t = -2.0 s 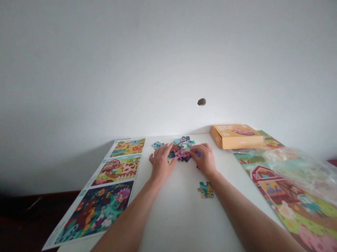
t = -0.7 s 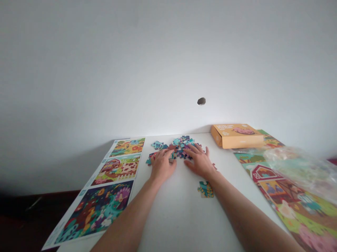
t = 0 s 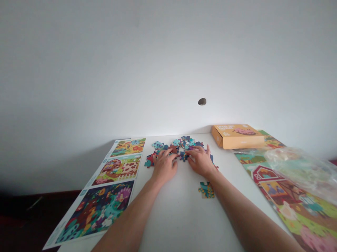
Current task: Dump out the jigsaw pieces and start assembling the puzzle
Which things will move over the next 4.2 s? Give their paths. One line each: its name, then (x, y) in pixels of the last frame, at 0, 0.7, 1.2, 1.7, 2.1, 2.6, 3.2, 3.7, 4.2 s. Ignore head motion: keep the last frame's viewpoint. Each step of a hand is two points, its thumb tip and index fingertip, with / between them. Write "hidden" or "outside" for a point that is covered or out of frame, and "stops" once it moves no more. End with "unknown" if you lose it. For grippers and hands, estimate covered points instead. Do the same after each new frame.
pink and purple puzzle piece: hidden hidden hidden (185, 173) (191, 185) (183, 159) (194, 151) (193, 152) hidden
left hand: (174, 161)/(178, 156) (176, 161)/(176, 157) (180, 159)/(181, 153) (185, 165)/(190, 165) (192, 176)/(199, 178) (178, 156)/(179, 150) (184, 168)/(189, 165) (175, 159)/(177, 156) (177, 161)/(177, 150)
right hand: (189, 159)/(184, 153) (190, 155)/(190, 148) (191, 153)/(187, 151) (197, 150)/(194, 148) (200, 149)/(197, 148) (186, 158)/(187, 159) (193, 156)/(193, 147) (192, 155)/(191, 149) (183, 163)/(180, 152)

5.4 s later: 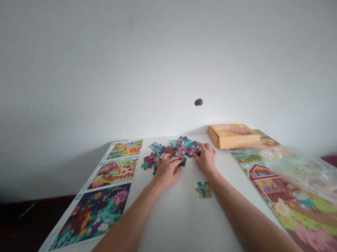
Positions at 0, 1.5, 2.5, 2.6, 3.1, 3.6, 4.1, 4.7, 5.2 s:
purple, white and teal puzzle piece: hidden hidden hidden hidden hidden hidden (186, 175) (186, 185) (187, 182)
left hand: (180, 167)/(184, 161) (178, 166)/(180, 156) (180, 167)/(181, 157) (181, 168)/(181, 157) (176, 165)/(182, 156) (175, 161)/(179, 156) (184, 172)/(190, 167) (187, 182)/(186, 179) (188, 189)/(189, 178)
right hand: (194, 152)/(196, 144) (195, 160)/(199, 153) (190, 160)/(190, 161) (190, 160)/(191, 163) (185, 166)/(186, 167) (185, 167)/(186, 166) (197, 179)/(201, 174) (189, 158)/(192, 162) (190, 155)/(195, 159)

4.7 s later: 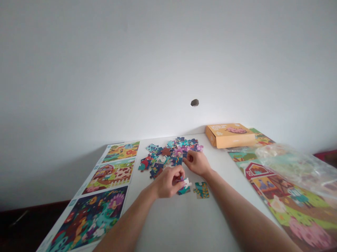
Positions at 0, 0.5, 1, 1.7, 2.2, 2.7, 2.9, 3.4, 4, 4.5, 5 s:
teal and yellow corner puzzle piece: (202, 190) (202, 190) (202, 190) (202, 190) (202, 190) (202, 190) (202, 190) (201, 190) (192, 181) stops
purple, white and teal puzzle piece: (184, 185) (184, 182) (176, 158) hidden hidden hidden hidden hidden hidden hidden hidden
teal and white edge puzzle piece: (162, 160) (162, 160) (163, 160) (164, 160) (166, 155) (177, 161) (185, 176) (186, 188) (181, 184) (181, 180) (181, 180)
left hand: (184, 183)/(183, 180) (185, 190)/(186, 179) (173, 158)/(173, 151) (167, 162)/(164, 154) (164, 153)/(164, 150) (174, 160)/(175, 157) (181, 172)/(182, 172) (192, 198)/(198, 187) (187, 190)/(193, 186) (179, 182)/(184, 176) (181, 184)/(184, 177)
right hand: (186, 158)/(190, 162) (187, 155)/(192, 160) (179, 163)/(182, 166) (191, 154)/(194, 159) (181, 159)/(181, 158) (183, 156)/(185, 166) (194, 146)/(190, 159) (194, 147)/(191, 158) (191, 150)/(190, 158) (189, 161)/(195, 168) (187, 163)/(193, 167)

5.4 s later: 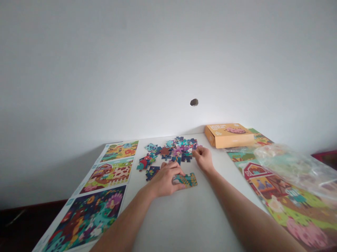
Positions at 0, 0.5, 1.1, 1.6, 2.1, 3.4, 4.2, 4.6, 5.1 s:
left hand: (186, 188)/(185, 178) (189, 198)/(190, 178) (189, 184)/(189, 178) (183, 169)/(184, 173) (168, 158)/(167, 166) (171, 163)/(171, 156) (163, 159)/(162, 153) (162, 160)/(164, 154) (167, 161)/(166, 162)
right hand: (192, 151)/(199, 157) (183, 163)/(183, 148) (182, 168)/(181, 149) (182, 167)/(181, 151) (182, 166)/(178, 159) (188, 155)/(190, 150) (185, 158)/(185, 154) stops

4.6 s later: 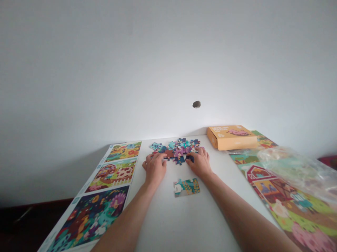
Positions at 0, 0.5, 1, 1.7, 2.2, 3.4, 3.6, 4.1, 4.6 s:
teal and yellow corner puzzle piece: (193, 185) (193, 185) (193, 185) (194, 190) (197, 187) (198, 189) stops
reddish-brown puzzle piece: (168, 153) (170, 155) (170, 156) (178, 170) (179, 180) (173, 193) stops
left hand: (164, 161)/(166, 156) (170, 162)/(168, 163) (167, 162)/(166, 153) (175, 161)/(179, 159) (176, 171)/(176, 173) (177, 185)/(176, 182) (181, 192)/(178, 181) (179, 183)/(179, 179) (177, 187)/(181, 178)
right hand: (188, 160)/(187, 155) (186, 161)/(186, 155) (180, 178)/(180, 153) (178, 183)/(176, 160) (182, 175)/(181, 171) unknown

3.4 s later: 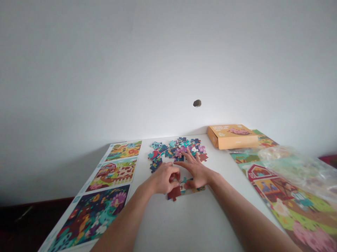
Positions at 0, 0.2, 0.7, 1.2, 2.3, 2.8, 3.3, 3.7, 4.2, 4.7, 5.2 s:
reddish-brown puzzle piece: (174, 193) (174, 194) (173, 192) (173, 193) (176, 184) (176, 183) (176, 183) (176, 182) (165, 159) (169, 156) (169, 156)
left hand: (177, 184)/(177, 181) (182, 191)/(179, 180) (179, 182)/(180, 178) (177, 186)/(181, 177) (182, 198)/(178, 179) (181, 194)/(178, 180) (180, 193)/(178, 179) (180, 194)/(178, 178) (169, 156)/(168, 156) (161, 159)/(158, 152) (157, 158)/(158, 150)

